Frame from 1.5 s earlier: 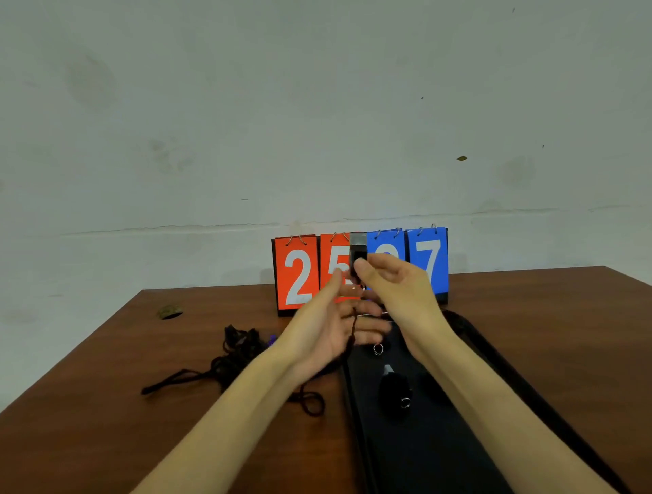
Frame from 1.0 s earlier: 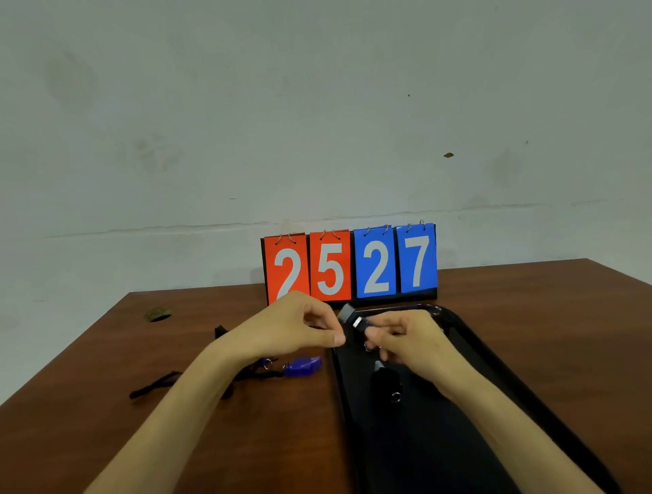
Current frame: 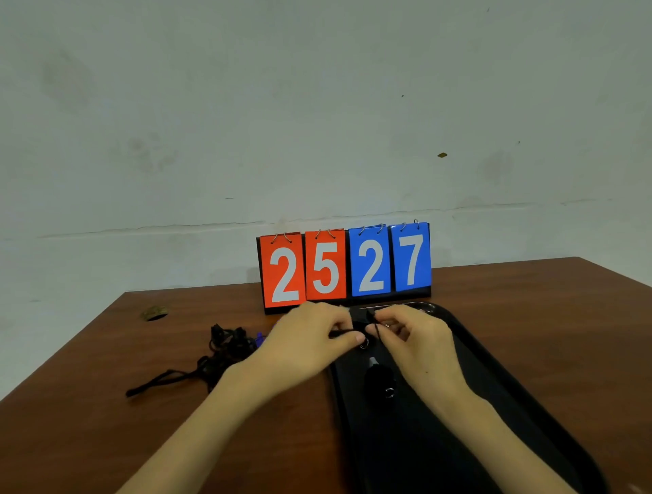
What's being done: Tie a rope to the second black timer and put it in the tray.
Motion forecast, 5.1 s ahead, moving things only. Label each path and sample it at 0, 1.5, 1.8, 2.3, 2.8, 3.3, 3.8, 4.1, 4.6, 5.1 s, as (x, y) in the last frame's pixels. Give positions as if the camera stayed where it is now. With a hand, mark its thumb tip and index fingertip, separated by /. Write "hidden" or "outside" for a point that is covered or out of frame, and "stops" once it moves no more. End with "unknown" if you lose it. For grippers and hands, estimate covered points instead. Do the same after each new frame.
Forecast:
black whistle with black cord: (361, 318) (331, 351) (344, 314) (368, 312) (328, 357) (358, 304) (358, 330) (335, 349) (336, 341) (330, 355)
left hand: (367, 331)/(355, 340) (341, 317)/(330, 323) (346, 317)/(342, 346) (362, 322)/(355, 345) (352, 318)/(339, 338) (354, 314)/(357, 342) (350, 335)/(356, 333) (337, 328)/(343, 325) (318, 335)/(328, 328) (319, 353)/(329, 340)
right hand: (370, 332)/(370, 314) (349, 357)/(344, 350) (361, 329)/(355, 323) (379, 323)/(381, 313) (346, 362)/(341, 360) (370, 319)/(364, 313) (363, 340)/(363, 328) (350, 352)/(344, 343) (351, 347)/(345, 336) (345, 359)/(337, 354)

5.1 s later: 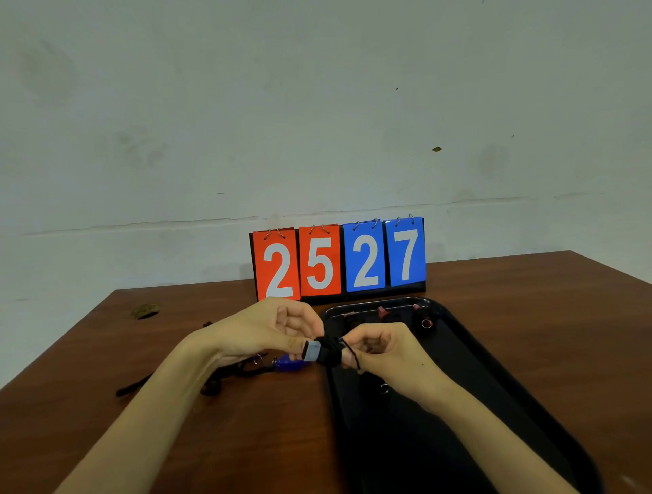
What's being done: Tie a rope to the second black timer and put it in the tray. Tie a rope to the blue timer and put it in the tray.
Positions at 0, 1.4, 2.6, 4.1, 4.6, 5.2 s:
black whistle with black cord: (324, 351) (340, 327) (358, 318) (462, 360) stops
blue whistle with black cord: (288, 363) (288, 363) (288, 363) (284, 345) (341, 272) (415, 264)
left hand: (313, 349)/(324, 336) (328, 326)/(336, 320) (348, 322)/(351, 317) (288, 344)/(284, 330) (281, 338)/(286, 328) (213, 319)/(215, 332)
right hand: (339, 355)/(331, 350) (350, 342)/(348, 344) (373, 330)/(371, 333) (280, 335)/(292, 356) (343, 258)/(329, 271) (406, 266)/(410, 272)

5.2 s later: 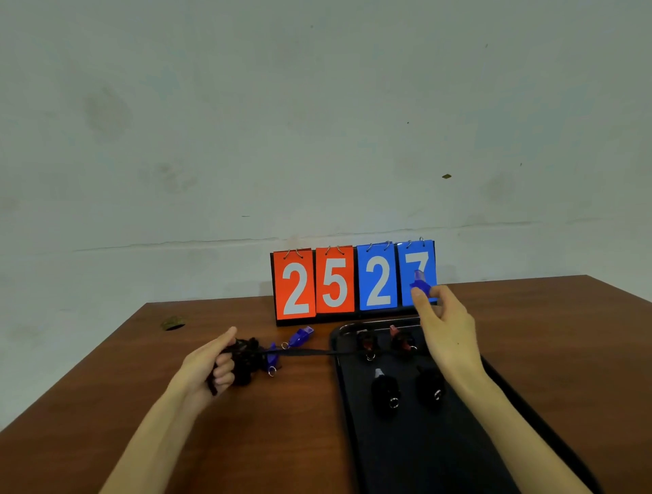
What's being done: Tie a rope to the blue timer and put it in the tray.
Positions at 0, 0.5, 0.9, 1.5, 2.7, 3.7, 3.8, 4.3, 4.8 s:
blue whistle with black cord: (421, 284) (368, 308) (363, 307) (386, 309) (370, 309) (336, 332) (338, 327) (365, 323) (326, 371)
left hand: (237, 331)/(238, 343) (343, 325)/(351, 335) (364, 321)/(375, 334) (346, 341)/(344, 349) (362, 336)/(361, 357) (333, 320)/(330, 340) (333, 317)/(332, 340) (369, 352)/(359, 366) (349, 335)/(335, 350)
right hand: (414, 286)/(418, 292) (369, 308)/(353, 308) (369, 318)/(358, 325) (390, 317)/(384, 314) (382, 322)/(386, 314) (351, 350)/(345, 343) (352, 344)/(346, 338) (378, 334)/(378, 330) (345, 374)/(342, 370)

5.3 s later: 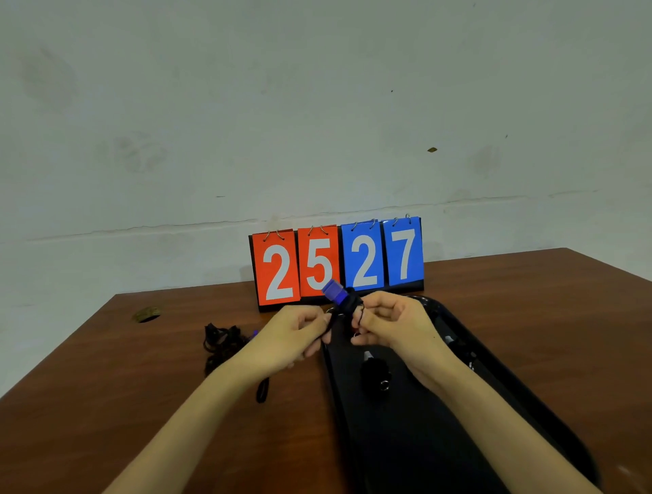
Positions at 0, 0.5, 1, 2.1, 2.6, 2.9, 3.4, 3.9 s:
blue whistle with black cord: (341, 297) (345, 318) (304, 366) (335, 343) (307, 359) (314, 347) (317, 348) (319, 351)
left hand: (333, 311)/(332, 338) (349, 325)/(334, 346) (337, 323)/(320, 344) (329, 349)/(335, 344) (316, 334)/(325, 328) (321, 326)/(328, 325) (306, 347)/(315, 336) (310, 352)/(318, 339)
right hand: (352, 316)/(349, 311) (358, 327)/(358, 322) (324, 367)/(322, 361) (342, 345)/(343, 336) (324, 362)/(324, 360) (330, 357)/(326, 356) (331, 353)/(325, 352) (332, 359)/(327, 360)

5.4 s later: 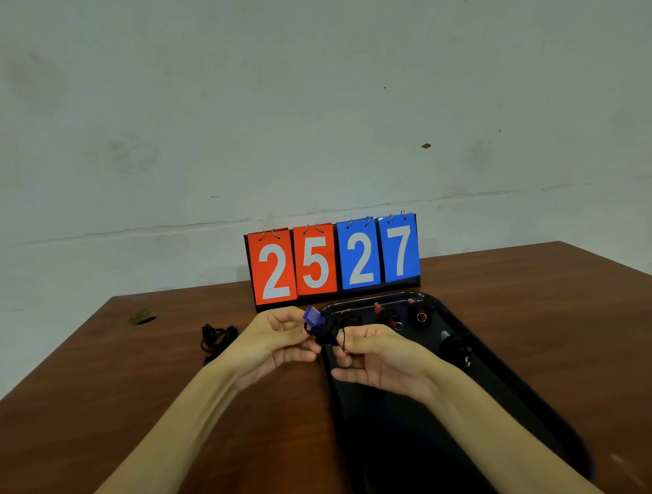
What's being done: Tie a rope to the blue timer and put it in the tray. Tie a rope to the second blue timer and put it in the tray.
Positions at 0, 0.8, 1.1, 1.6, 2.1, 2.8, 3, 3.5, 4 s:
blue whistle with black cord: (321, 324) (392, 399) (402, 416) (405, 426) stops
blue whistle with black cord: hidden (247, 348) (247, 348) (252, 346) (256, 343) (363, 280) (383, 272) (410, 289) (404, 294)
left hand: (318, 333)/(326, 323) (363, 355)/(375, 363) (384, 388)/(395, 389) (266, 327)/(253, 323) (258, 350)/(243, 347) (316, 324)/(318, 320) (285, 334)/(285, 339) (251, 328)/(243, 349) (239, 328)/(248, 321)
right hand: (332, 343)/(323, 342) (403, 417)/(403, 423) (401, 426)/(406, 440) (339, 340)/(353, 365) (291, 335)/(298, 351) (368, 267)/(348, 277) (385, 266)/(381, 286) (410, 279)/(422, 288) (403, 285)/(416, 295)

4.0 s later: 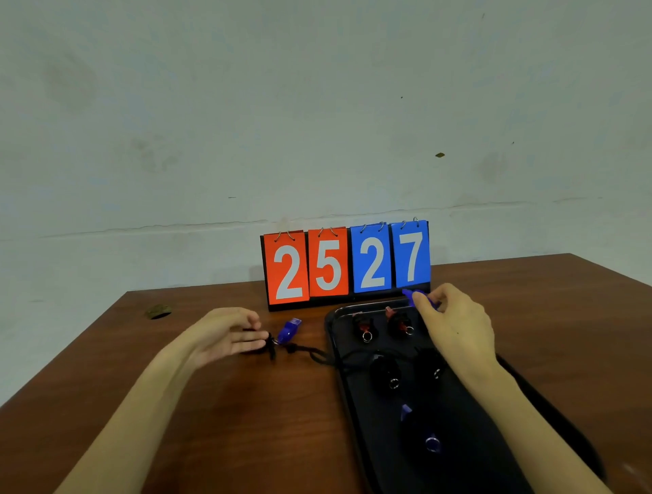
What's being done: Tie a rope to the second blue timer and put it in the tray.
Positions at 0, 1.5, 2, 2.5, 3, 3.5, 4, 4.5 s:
blue whistle with black cord: (419, 298) (384, 295) (405, 281) (367, 295) (383, 285) (347, 332) (330, 326) (363, 300)
left hand: (255, 326)/(263, 319) (288, 273)/(287, 276) (263, 286)/(267, 284) (358, 297)/(378, 307) (371, 322)/(374, 324) (333, 335)/(335, 335) (338, 313)/(347, 329) (366, 325)/(361, 348)
right hand: (418, 290)/(429, 300) (384, 288)/(372, 304) (407, 281)/(400, 289) (374, 294)/(351, 300) (380, 296)/(363, 292) (354, 337)/(351, 330) (346, 334)/(340, 325) (371, 310)/(380, 305)

